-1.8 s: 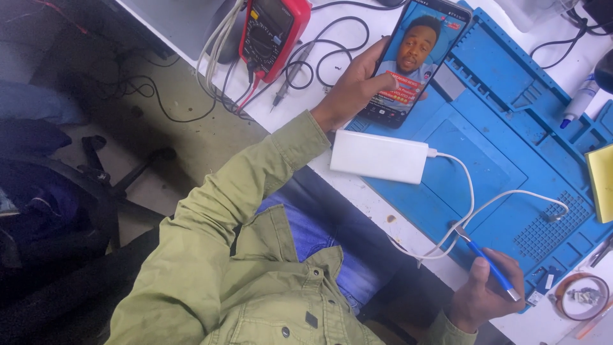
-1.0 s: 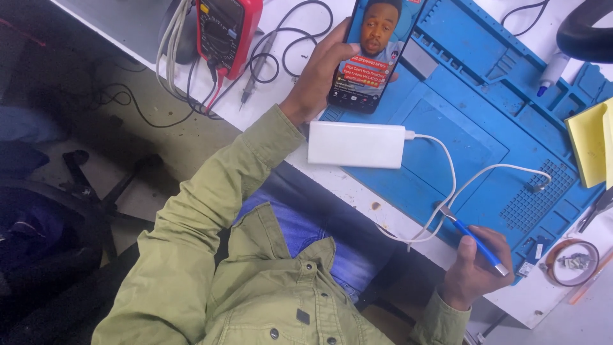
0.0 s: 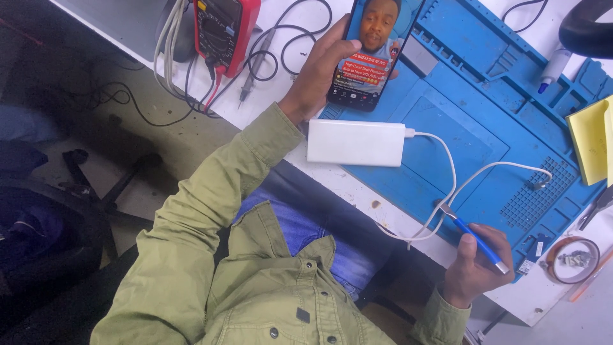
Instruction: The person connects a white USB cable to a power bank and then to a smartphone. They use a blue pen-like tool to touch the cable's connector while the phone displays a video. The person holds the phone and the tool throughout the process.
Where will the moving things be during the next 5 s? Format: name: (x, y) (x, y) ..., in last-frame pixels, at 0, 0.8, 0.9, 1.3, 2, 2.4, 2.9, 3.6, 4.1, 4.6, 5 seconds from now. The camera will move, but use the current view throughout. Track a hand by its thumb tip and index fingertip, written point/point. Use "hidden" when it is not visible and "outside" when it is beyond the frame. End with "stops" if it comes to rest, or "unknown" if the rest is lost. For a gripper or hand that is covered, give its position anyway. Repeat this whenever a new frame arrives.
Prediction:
left hand: (358, 42)/(377, 19) (363, 49)/(378, 18) (366, 53)/(380, 20) (366, 64)/(376, 11) (358, 40)/(375, 15) (366, 59)/(374, 19) (366, 63)/(377, 19) (351, 37)/(377, 14) stops

